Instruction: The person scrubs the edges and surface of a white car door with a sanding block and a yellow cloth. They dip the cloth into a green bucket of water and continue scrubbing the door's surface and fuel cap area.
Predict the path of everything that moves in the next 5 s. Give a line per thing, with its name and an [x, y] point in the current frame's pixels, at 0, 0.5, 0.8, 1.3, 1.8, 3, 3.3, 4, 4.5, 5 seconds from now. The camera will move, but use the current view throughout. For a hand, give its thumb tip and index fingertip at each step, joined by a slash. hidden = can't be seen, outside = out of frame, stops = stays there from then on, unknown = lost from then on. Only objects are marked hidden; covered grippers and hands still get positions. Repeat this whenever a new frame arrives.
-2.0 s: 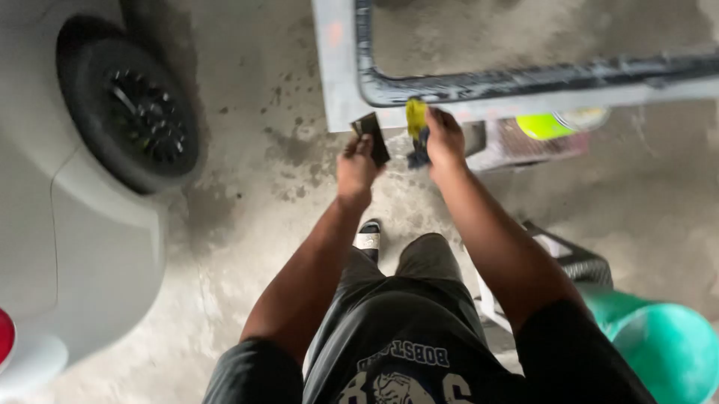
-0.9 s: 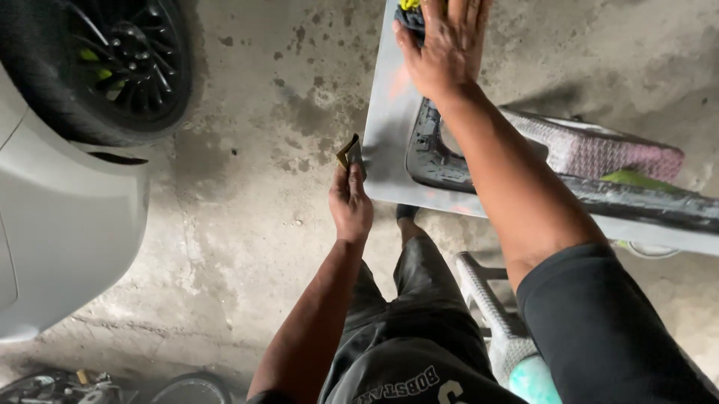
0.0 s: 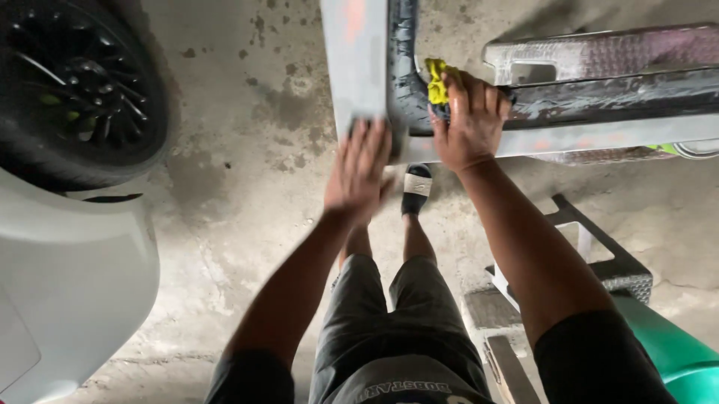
dark grey sanding block: [371, 132] [383, 143] [377, 67] [376, 81] [356, 69] [364, 119] [360, 62] [360, 9] [393, 97] [393, 110]
yellow cloth: [438, 86] [441, 83] [440, 82] [440, 81] [442, 79] [422, 92] [421, 85] [424, 86] [444, 78] [359, 135]
left hand: [396, 174]/[387, 131] [414, 183]/[393, 137] [411, 121]/[398, 64] [402, 137]/[393, 85] [398, 113]/[367, 62] [398, 152]/[376, 103] [396, 91]/[372, 39] [393, 59]/[369, 3] [417, 137]/[403, 86] [382, 162]/[379, 139]
right hand: [431, 108]/[448, 70] [432, 110]/[451, 70] [436, 110]/[451, 69] [436, 109]/[452, 68] [437, 109]/[455, 68] [412, 138]/[407, 103] [412, 135]/[408, 100] [416, 133]/[411, 95] [440, 105]/[442, 80] [409, 160]/[413, 120]

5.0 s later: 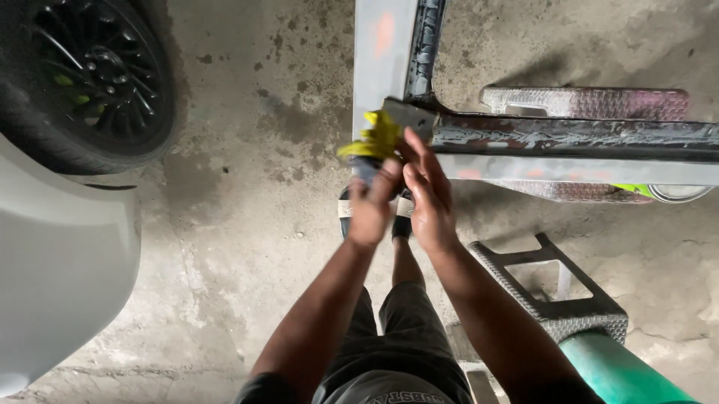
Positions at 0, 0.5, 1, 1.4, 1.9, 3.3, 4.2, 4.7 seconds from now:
dark grey sanding block: [409, 121] [410, 129] [453, 131] [415, 146] [430, 133] [427, 110] [424, 118] [425, 129]
yellow cloth: [373, 143] [379, 81] [394, 44] [394, 52] [390, 55] [382, 66] stops
left hand: [392, 169]/[390, 149] [388, 113]/[368, 70] [417, 69]/[383, 16] [415, 84]/[387, 29] [414, 82]/[380, 33] [404, 93]/[370, 53] stops
right hand: [418, 167]/[425, 132] [391, 151]/[404, 119] [465, 121]/[460, 127] [402, 163]/[427, 135] [425, 143]/[441, 140] [409, 131]/[426, 109] [414, 132]/[424, 118] [416, 136]/[429, 119]

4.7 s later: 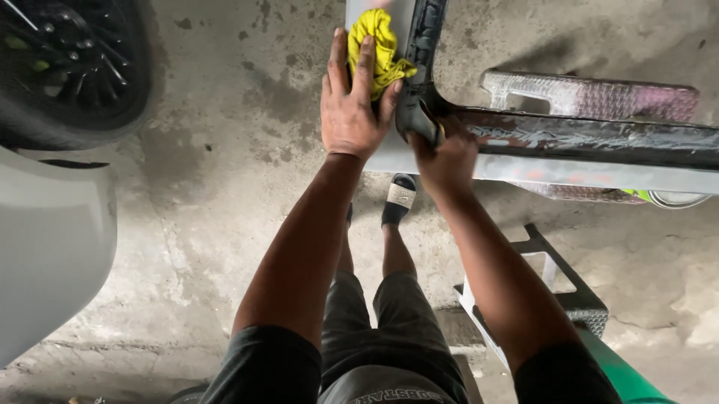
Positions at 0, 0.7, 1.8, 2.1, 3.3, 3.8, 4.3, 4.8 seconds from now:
dark grey sanding block: [422, 123] [416, 101] [423, 105] [420, 120] [433, 122] [436, 118] [425, 93] [416, 98]
yellow cloth: [377, 49] [376, 50] [376, 50] [375, 51] [381, 67] [382, 86] [374, 78] [376, 50]
left hand: [397, 81]/[364, 35] [397, 82]/[362, 35] [398, 82]/[364, 34] [398, 82]/[364, 35] [392, 100]/[363, 57] [391, 110]/[372, 77] [395, 106]/[386, 63] [394, 76]/[383, 32]
right hand: [413, 131]/[428, 112] [407, 114]/[424, 105] [410, 114]/[429, 94] [408, 125]/[427, 107] [416, 135]/[439, 132] [415, 129]/[437, 119] [410, 112]/[430, 109] [404, 115]/[430, 107]

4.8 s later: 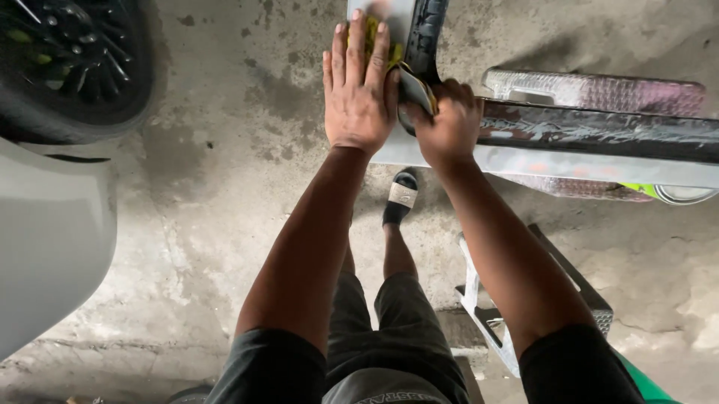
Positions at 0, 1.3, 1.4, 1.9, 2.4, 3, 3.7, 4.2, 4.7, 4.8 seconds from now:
dark grey sanding block: [416, 92] [416, 100] [421, 111] [427, 110] [422, 95] [430, 119] [421, 107] [425, 106] [434, 92] [430, 98]
right hand: [403, 109]/[430, 101] [404, 121]/[420, 109] [411, 129]/[426, 116] [411, 126]/[429, 109] [407, 111]/[423, 92] [412, 122]/[430, 96] [412, 120]/[433, 102] [408, 115]/[430, 97] [415, 106]/[434, 94] [415, 109]/[433, 100]

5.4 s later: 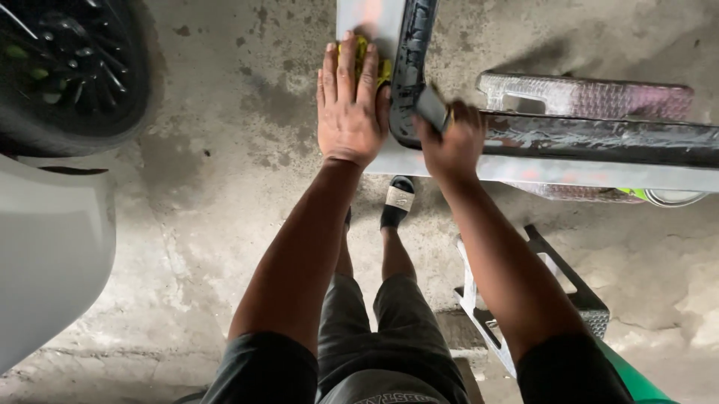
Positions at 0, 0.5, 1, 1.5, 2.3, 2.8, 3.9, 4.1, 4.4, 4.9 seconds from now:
dark grey sanding block: [433, 109] [440, 105] [427, 130] [413, 101] [410, 88] [449, 130] [541, 140] [544, 139] [570, 138] [548, 145]
yellow cloth: [366, 59] [366, 57] [366, 59] [367, 59] [364, 58] [410, 13] [448, 138] [417, 133] [516, 133] [427, 123]
left hand: [383, 86]/[369, 42] [384, 83]/[370, 40] [384, 84]/[370, 42] [383, 84]/[371, 42] [386, 84]/[370, 42] [418, 24]/outside [453, 156]/[438, 149] [423, 161]/[425, 138] [486, 176]/[511, 151] [415, 145]/[436, 116]
right hand: [417, 115]/[439, 98] [418, 116]/[439, 111] [412, 132]/[431, 116] [406, 111]/[420, 97] [403, 105]/[420, 92] [431, 133]/[443, 128] [518, 145]/[533, 138] [517, 148]/[525, 144] [539, 147]/[543, 147] [520, 154]/[529, 149]

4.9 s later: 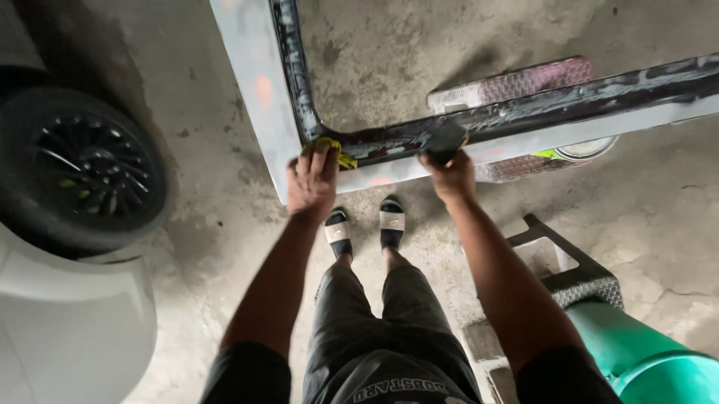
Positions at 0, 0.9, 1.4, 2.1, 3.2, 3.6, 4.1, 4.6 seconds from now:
dark grey sanding block: [446, 143] [406, 159] [390, 163] [397, 132] [397, 142] [394, 143] [378, 146] [391, 141]
yellow cloth: [334, 154] [367, 168] [397, 153] [366, 160] [389, 177] stops
left hand: [332, 172]/[336, 147] [365, 171]/[376, 147] [387, 165]/[395, 142] [398, 124]/[404, 115] [380, 154]/[400, 149] [367, 157]/[395, 155] [353, 153]/[380, 156] [365, 150]/[400, 153]
right hand: [425, 156]/[435, 150] [388, 158]/[392, 158] [365, 164]/[379, 166] [337, 161]/[363, 159] [361, 168]/[385, 162] [366, 170]/[390, 174] [356, 165]/[384, 173] [357, 165]/[385, 174]

